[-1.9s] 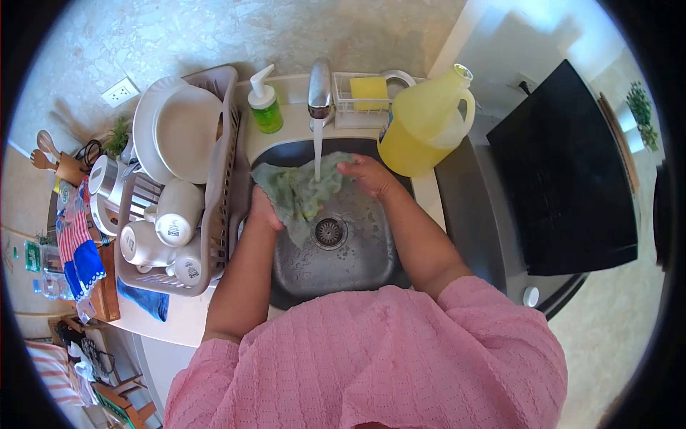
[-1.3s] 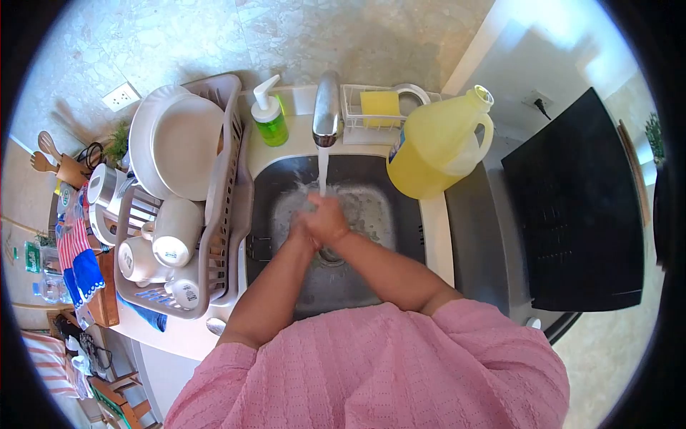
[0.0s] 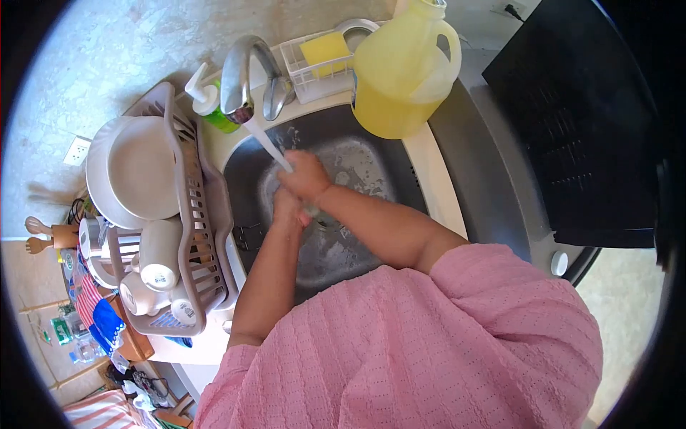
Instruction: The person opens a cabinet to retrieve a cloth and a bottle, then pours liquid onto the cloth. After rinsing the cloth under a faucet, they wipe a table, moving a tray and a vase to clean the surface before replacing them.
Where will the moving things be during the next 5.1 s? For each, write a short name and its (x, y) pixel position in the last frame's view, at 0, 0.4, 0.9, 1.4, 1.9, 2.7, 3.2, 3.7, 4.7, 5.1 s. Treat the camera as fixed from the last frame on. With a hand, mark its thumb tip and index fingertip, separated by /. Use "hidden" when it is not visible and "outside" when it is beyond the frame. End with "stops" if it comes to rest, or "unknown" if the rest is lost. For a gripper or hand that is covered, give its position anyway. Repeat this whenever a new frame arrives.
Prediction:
green and pink cleaning cloth: (312, 210) (309, 198) (299, 182) (277, 200) (280, 183) (294, 192) (278, 196) (307, 199) (287, 196) (286, 180)
left hand: (288, 172)/(301, 170) (287, 169)/(300, 176) (295, 176)/(293, 175) (282, 177)/(292, 173) (290, 180)/(300, 180) (273, 179)/(288, 173) (279, 181)/(300, 178) (299, 202)/(300, 209) (282, 186)/(296, 183) (288, 185)/(287, 188)
right hand: (277, 176)/(287, 170) (291, 152)/(297, 147) (287, 174)/(282, 179) (269, 202)/(276, 187) (276, 177)/(284, 172) (286, 177)/(287, 167) (272, 194)/(274, 187) (281, 160)/(282, 162) (275, 194)/(279, 189) (299, 150)/(305, 141)

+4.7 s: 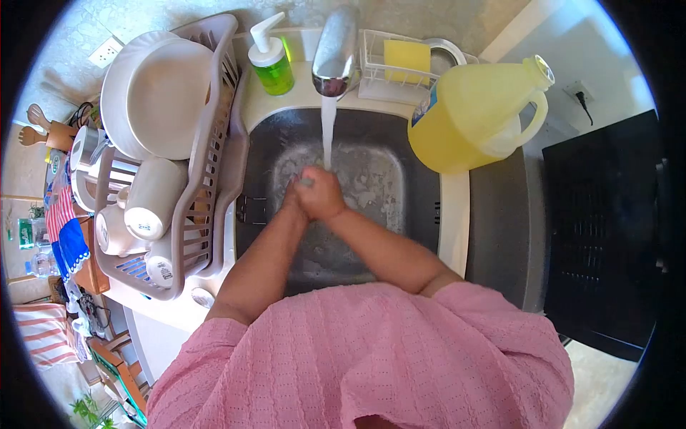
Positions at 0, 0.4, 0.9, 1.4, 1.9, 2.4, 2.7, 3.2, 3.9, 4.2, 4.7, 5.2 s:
green and pink cleaning cloth: (305, 182) (309, 165) (301, 188) (326, 173) (320, 168) (324, 177) (329, 185) (327, 179) (323, 181) (328, 171) (314, 141) (308, 188)
left hand: (302, 170)/(317, 172) (309, 172)/(304, 173) (304, 207)/(296, 201) (325, 165)/(328, 167) (305, 145)/(320, 136) (322, 158)/(327, 165) (319, 166)/(330, 173) (321, 160)/(324, 156) (322, 158)/(334, 172) (327, 181)/(327, 181) (309, 146)/(313, 152) (319, 161)/(330, 167)
right hand: (298, 177)/(302, 173) (335, 141)/(343, 134) (313, 205)/(304, 189) (321, 152)/(311, 152) (336, 155)/(328, 153) (316, 156)/(325, 160) (320, 158)/(327, 161) (313, 153)/(309, 152) (304, 153)/(317, 163) (306, 136)/(320, 145) (327, 171)/(326, 163) (299, 168)/(309, 167)

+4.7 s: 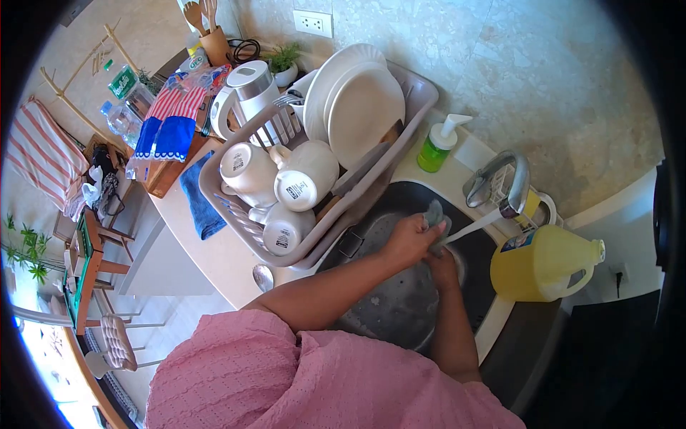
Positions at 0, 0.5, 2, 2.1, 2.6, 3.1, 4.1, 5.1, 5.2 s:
green and pink cleaning cloth: (434, 223) (406, 253) (433, 242) (424, 243) (424, 257) (429, 241) (420, 257) (415, 262) (418, 272)
left hand: (441, 227)/(435, 232) (423, 238)/(423, 247) (439, 227)/(430, 229) (422, 217)/(423, 224) (425, 246)/(428, 258) (434, 240)/(422, 243) (431, 231)/(420, 241) (421, 244)/(428, 256) (422, 252)/(418, 267)
right hand: (424, 249)/(424, 243) (415, 235)/(421, 240) (428, 253)/(428, 245) (430, 253)/(430, 244) (429, 232)/(433, 236) (431, 238)/(423, 236) (443, 229)/(433, 232) (426, 239)/(431, 243) (430, 236)/(432, 237)

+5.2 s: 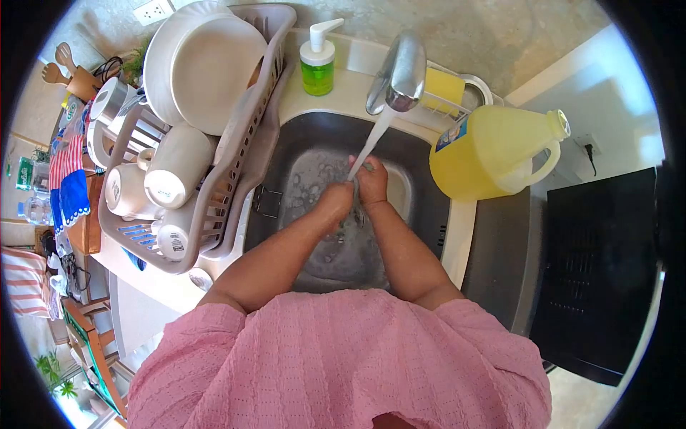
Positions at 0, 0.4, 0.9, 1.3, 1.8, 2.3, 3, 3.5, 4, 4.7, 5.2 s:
green and pink cleaning cloth: (353, 204) (347, 180) (325, 195) (351, 188) (341, 173) (339, 196) (351, 182) (351, 231) (366, 250) (360, 258) (278, 272)
left hand: (346, 182)/(351, 199) (348, 162)/(337, 167) (328, 172)/(347, 180) (343, 173)/(343, 179) (339, 150)/(337, 156) (329, 155)/(351, 169) (361, 170)/(365, 177) (364, 231)/(363, 229) (379, 282)/(368, 276) (348, 271)/(347, 265) (288, 319)/(279, 285)
right hand: (351, 161)/(354, 161) (350, 162)/(343, 160) (311, 191)/(315, 185) (350, 168)/(350, 165) (331, 184)/(333, 164) (341, 218)/(335, 186) (369, 134)/(367, 106) (368, 208)/(343, 191) (347, 247)/(335, 203) (366, 229)/(363, 225) (353, 273)/(357, 259)

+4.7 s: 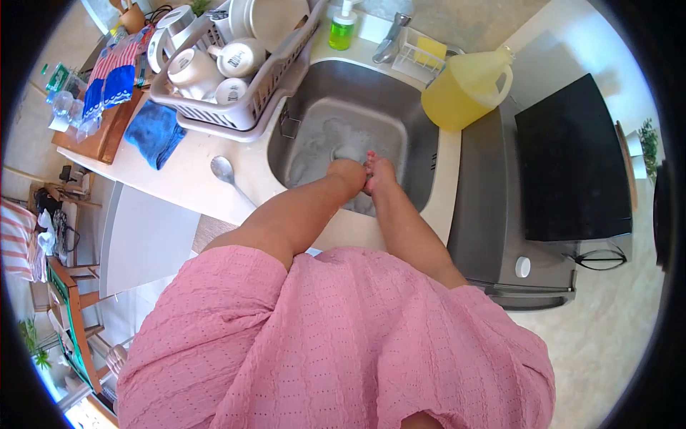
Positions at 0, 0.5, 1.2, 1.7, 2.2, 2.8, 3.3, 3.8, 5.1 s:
green and pink cleaning cloth: (364, 175) (317, 110) (200, 124) (255, 180) (329, 398) outside outside outside outside
metal spoon: (228, 177) (228, 177) (320, 166) hidden hidden hidden hidden hidden hidden
left hand: (354, 181)/(353, 179) (319, 145)/(309, 138) (199, 164)/(207, 148) (251, 210)/(261, 190) (309, 398)/(327, 387) outside outside outside outside
right hand: (370, 151)/(368, 148) (363, 159)/(366, 155) (321, 180)/(326, 180) (302, 156)/(297, 150) (333, 412)/(345, 399) outside outside outside outside

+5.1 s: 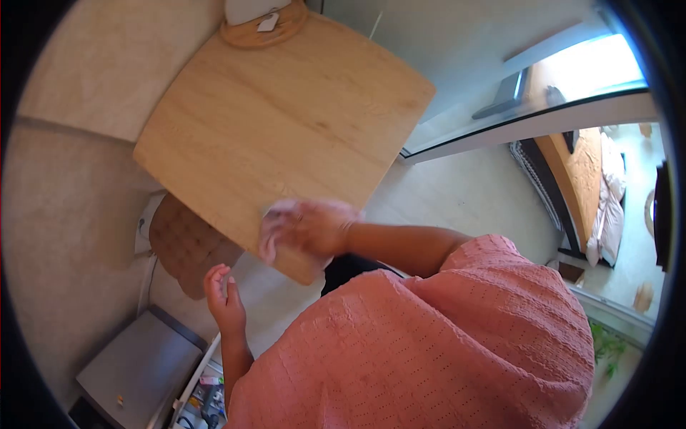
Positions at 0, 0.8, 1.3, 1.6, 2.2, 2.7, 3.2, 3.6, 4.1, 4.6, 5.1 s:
green and pink cleaning cloth: (305, 228) (290, 246) (383, 40) (385, 37) (385, 10) outside outside outside (178, 8) outside (188, 5)
round wooden tray: (265, 21) (265, 21) (265, 21) (261, 15) (265, 8) (268, 8) (267, 5) (262, 8) stops
white vase with dried flowers: (255, 8) (255, 8) (255, 8) outside outside outside outside stops
left hand: (230, 282)/(227, 271) (239, 170)/(241, 153) (274, 51)/(266, 35) (268, 28)/(263, 30) (270, 27)/(265, 26) (270, 28)/(266, 24) (253, 16)/(241, 19) (237, 84)/(226, 94) (223, 48)/(213, 59) (226, 31)/(216, 35) (224, 64)/(218, 68)
right hand: (302, 246)/(276, 235) (276, 276)/(254, 269) (377, 46)/(368, 35) (375, 37)/(365, 26) (370, 17)/(362, 3) (343, 10)/outside outside outside (165, 12)/(158, 13) outside (178, 8)/(168, 15)

